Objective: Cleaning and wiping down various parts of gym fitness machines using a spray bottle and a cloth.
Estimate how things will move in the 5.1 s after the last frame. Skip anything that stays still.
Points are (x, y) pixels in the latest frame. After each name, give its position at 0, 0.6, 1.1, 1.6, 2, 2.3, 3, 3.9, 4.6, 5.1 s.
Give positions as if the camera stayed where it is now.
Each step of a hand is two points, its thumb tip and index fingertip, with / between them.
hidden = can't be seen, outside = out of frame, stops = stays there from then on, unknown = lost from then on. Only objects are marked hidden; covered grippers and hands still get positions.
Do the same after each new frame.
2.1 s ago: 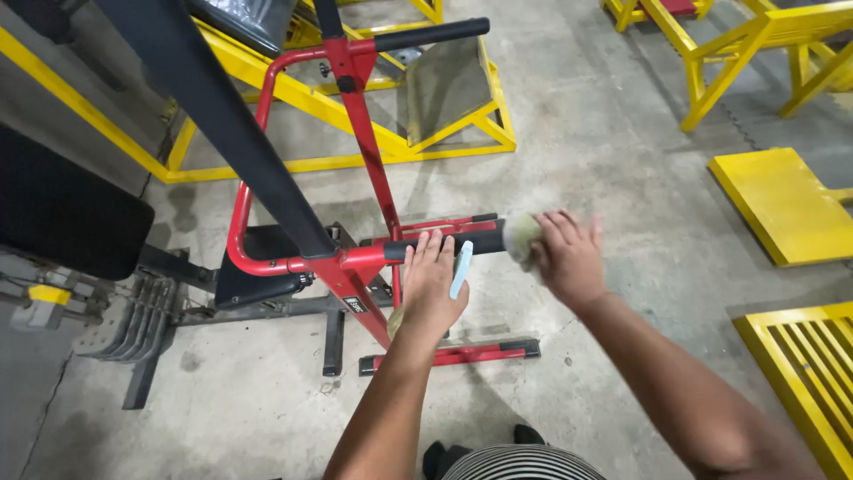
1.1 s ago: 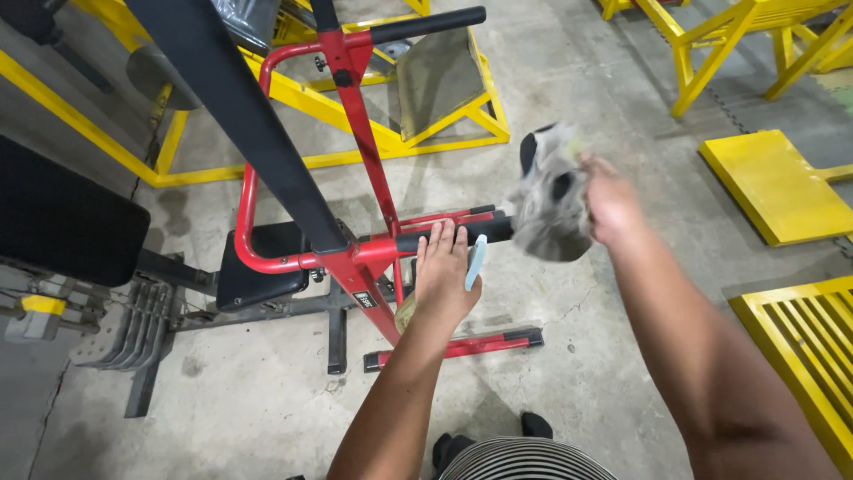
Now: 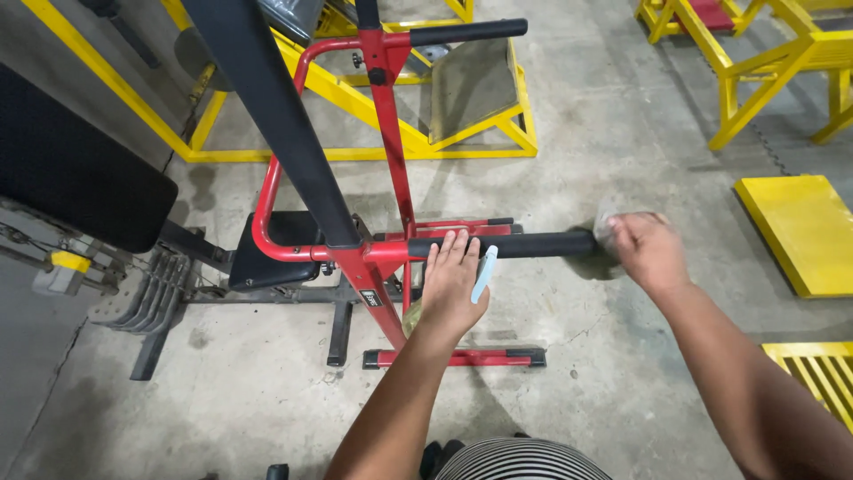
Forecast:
yellow-green spray bottle with light blue trigger: (441, 301) (430, 312) (396, 320) (391, 349) (378, 340) (388, 322) (395, 342) (446, 348) (394, 273) (323, 190)
gray cleaning cloth: (608, 243) (531, 234) (484, 236) (469, 239) (411, 242) (492, 231) (374, 178) (391, 235) (335, 109) outside
left hand: (481, 281)/(474, 239) (443, 287)/(436, 252) (404, 290)/(400, 272) (397, 316)/(391, 298) (385, 308)/(378, 292) (397, 292)/(393, 277) (401, 308)/(388, 278) (438, 303)/(402, 292) (389, 209)/(355, 181) (312, 101)/(279, 71)
right hand: (610, 227)/(613, 228) (478, 259)/(480, 234) (453, 262)/(448, 230) (431, 259)/(429, 226) (383, 257)/(386, 236) (489, 229)/(491, 220) (381, 226)/(348, 208) (409, 260)/(384, 259) (365, 163)/(346, 163) outside

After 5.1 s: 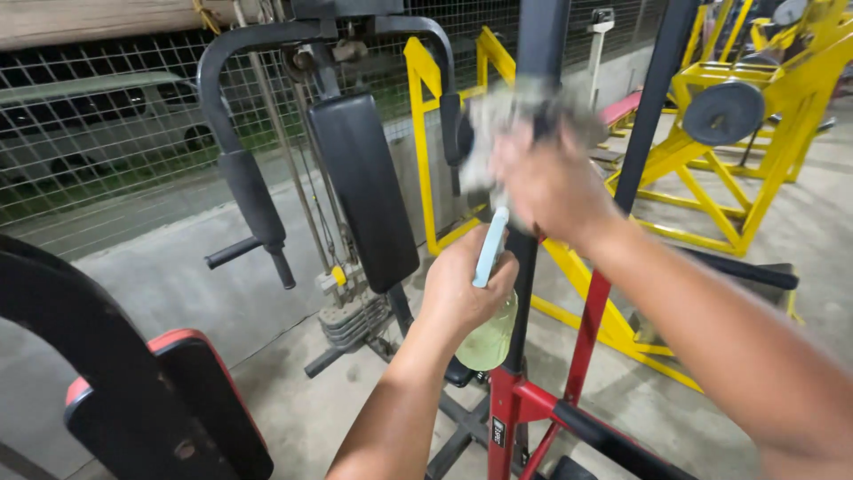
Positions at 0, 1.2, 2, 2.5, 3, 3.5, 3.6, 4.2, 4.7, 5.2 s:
yellow-green spray bottle with light blue trigger: (486, 304) (494, 258) (483, 307) (481, 392) (465, 471) outside outside outside outside outside
gray cleaning cloth: (525, 136) (531, 25) (555, 230) (565, 310) (519, 395) (527, 404) (535, 423) (520, 434) outside outside
left hand: (507, 257)/(502, 237) (517, 216)/(514, 196) (508, 276)/(507, 252) (513, 363)/(505, 334) (480, 426)/(468, 404) outside/(507, 471) outside outside outside outside
right hand: (512, 187)/(501, 173) (533, 36)/outside unknown

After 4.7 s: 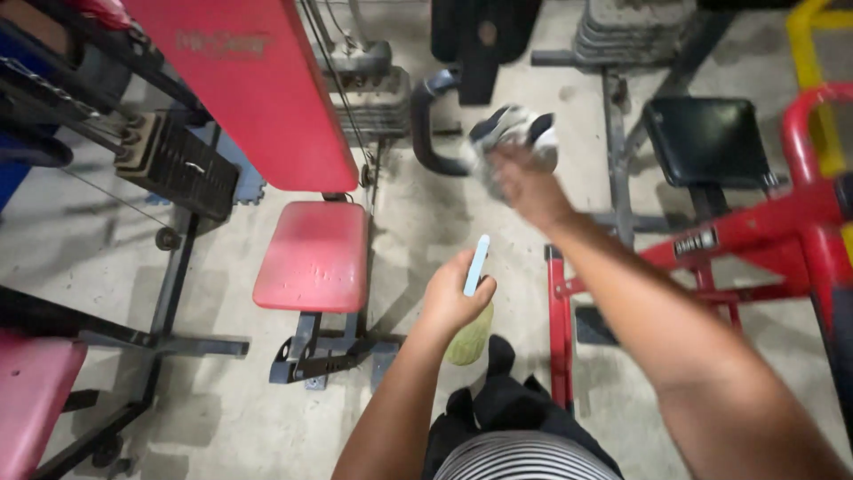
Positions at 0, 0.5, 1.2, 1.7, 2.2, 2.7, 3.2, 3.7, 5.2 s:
yellow-green spray bottle with light blue trigger: (471, 309) (458, 254) (417, 225) (400, 181) (394, 178) (392, 176) (396, 175) (404, 179) (327, 179)
gray cleaning cloth: (512, 148) (464, 167) (454, 153) (501, 154) (520, 151) (461, 151) (457, 148) (482, 152) (393, 133)
left hand: (490, 277)/(480, 255) (469, 224)/(456, 204) (429, 196)/(417, 173) (419, 161)/(409, 148) (411, 160)/(409, 139) (412, 159)/(407, 134) (414, 156)/(409, 132) (416, 156)/(409, 133) (348, 161)/(339, 128)
right hand: (510, 180)/(502, 154) (459, 172)/(471, 166) (429, 164)/(422, 134) (483, 159)/(477, 144) (500, 161)/(490, 147) (430, 180)/(430, 140) (435, 172)/(430, 158) (479, 157)/(472, 143) (383, 132)/(397, 123)

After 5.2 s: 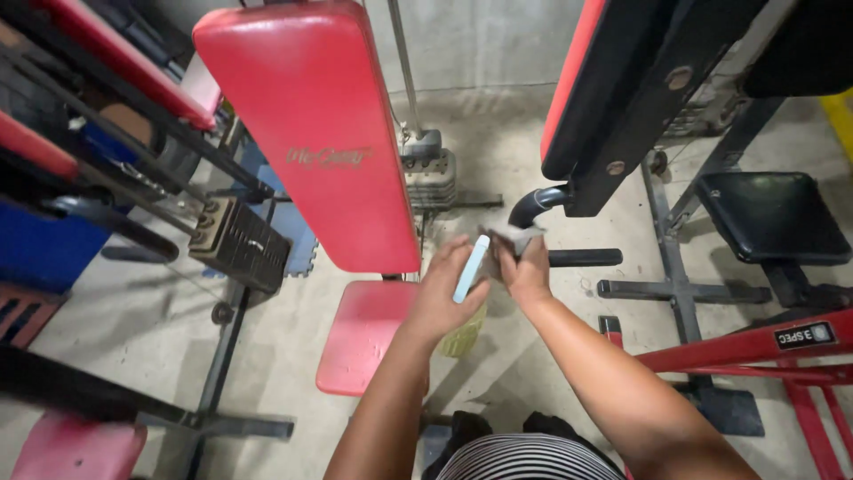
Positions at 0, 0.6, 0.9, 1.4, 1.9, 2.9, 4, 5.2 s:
yellow-green spray bottle with light blue trigger: (462, 307) (462, 303) (468, 306) (468, 321) (456, 327) (451, 330) (491, 318) (453, 241)
gray cleaning cloth: (510, 243) (507, 224) (531, 256) (586, 291) (512, 226) (533, 209) (611, 284) (568, 99)
left hand: (485, 286)/(474, 251) (486, 286)/(476, 249) (491, 287)/(481, 253) (488, 292)/(478, 266) (475, 296)/(464, 273) (465, 302)/(452, 271) (509, 291)/(498, 257) (481, 216)/(484, 182)
right hand: (500, 242)/(513, 231) (500, 225)/(522, 209) (527, 270)/(528, 248) (597, 302)/(592, 277) (506, 233)/(497, 205) (519, 250)/(518, 229) (618, 305)/(586, 292) (569, 143)/(577, 137)

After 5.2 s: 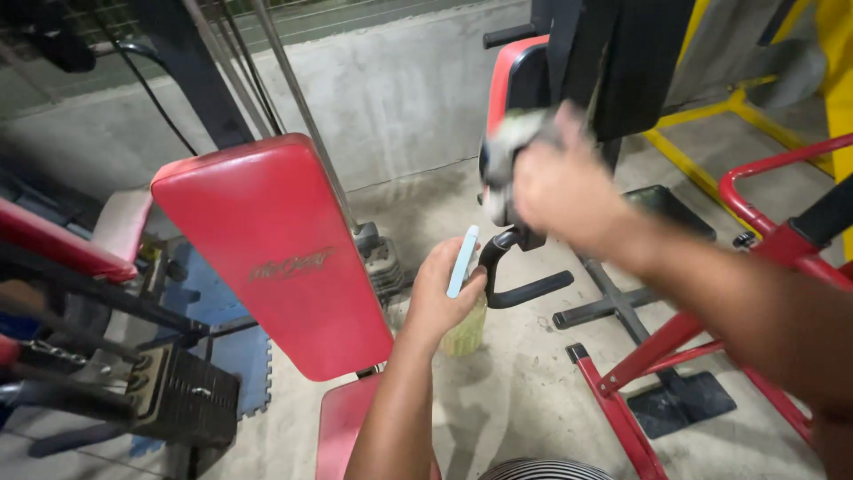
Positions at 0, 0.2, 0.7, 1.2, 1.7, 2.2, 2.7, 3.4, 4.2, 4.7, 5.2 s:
yellow-green spray bottle with light blue trigger: (462, 304) (463, 305) (468, 314) (467, 321) (497, 312) (565, 318) (653, 280) (652, 277) (660, 272) (646, 268) (618, 271)
gray cleaning cloth: (522, 160) (559, 68) (523, 132) (513, 212) (532, 110) (572, 262) (627, 75) (610, 66) (630, 61) (633, 189) (634, 11)
left hand: (480, 274)/(474, 243) (482, 276)/(478, 245) (497, 276)/(490, 259) (491, 281)/(485, 266) (513, 271)/(502, 247) (569, 274)/(548, 248) (655, 245)/(644, 214) (646, 244)/(635, 210) (655, 237)/(635, 207) (643, 233)/(620, 200) (613, 236)/(598, 190)
right hand: (535, 193)/(539, 186) (536, 131)/(548, 126) (534, 181)/(544, 176) (513, 248)/(518, 233) (533, 166)/(538, 145) (592, 251)/(580, 250) (637, 102)/(649, 53) (601, 98)/(622, 67) (616, 104)/(638, 72) (639, 201)/(646, 178) (615, 38)/outside

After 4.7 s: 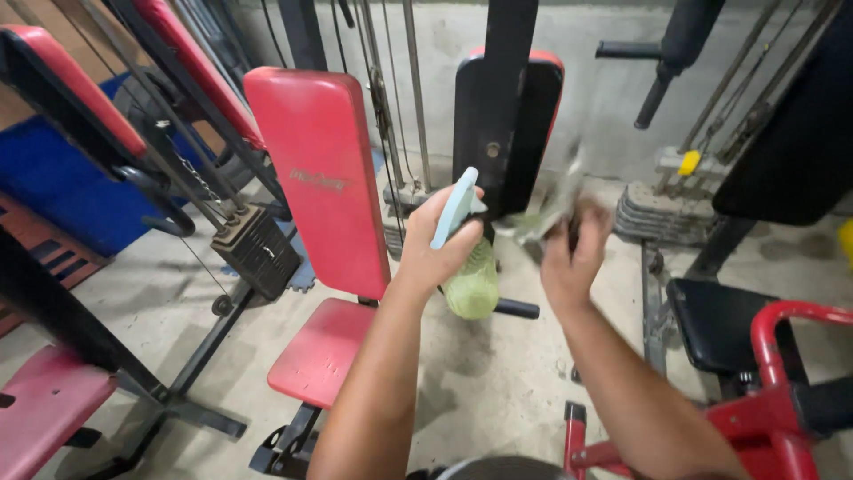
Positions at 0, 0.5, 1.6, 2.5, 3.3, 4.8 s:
yellow-green spray bottle with light blue trigger: (468, 257) (421, 235) (356, 200) (376, 193) (388, 211) (422, 277)
gray cleaning cloth: (549, 213) (497, 25) (482, 42) (461, 27) (493, 130) (500, 272)
left hand: (475, 225)/(476, 193) (431, 207)/(430, 164) (376, 171)/(378, 137) (393, 164)/(400, 132) (402, 172)/(406, 136) (437, 246)/(435, 213)
right hand: (551, 227)/(564, 208) (490, 46)/outside (475, 52)/outside (451, 58)/outside (483, 156)/(491, 117) (504, 294)/(501, 268)

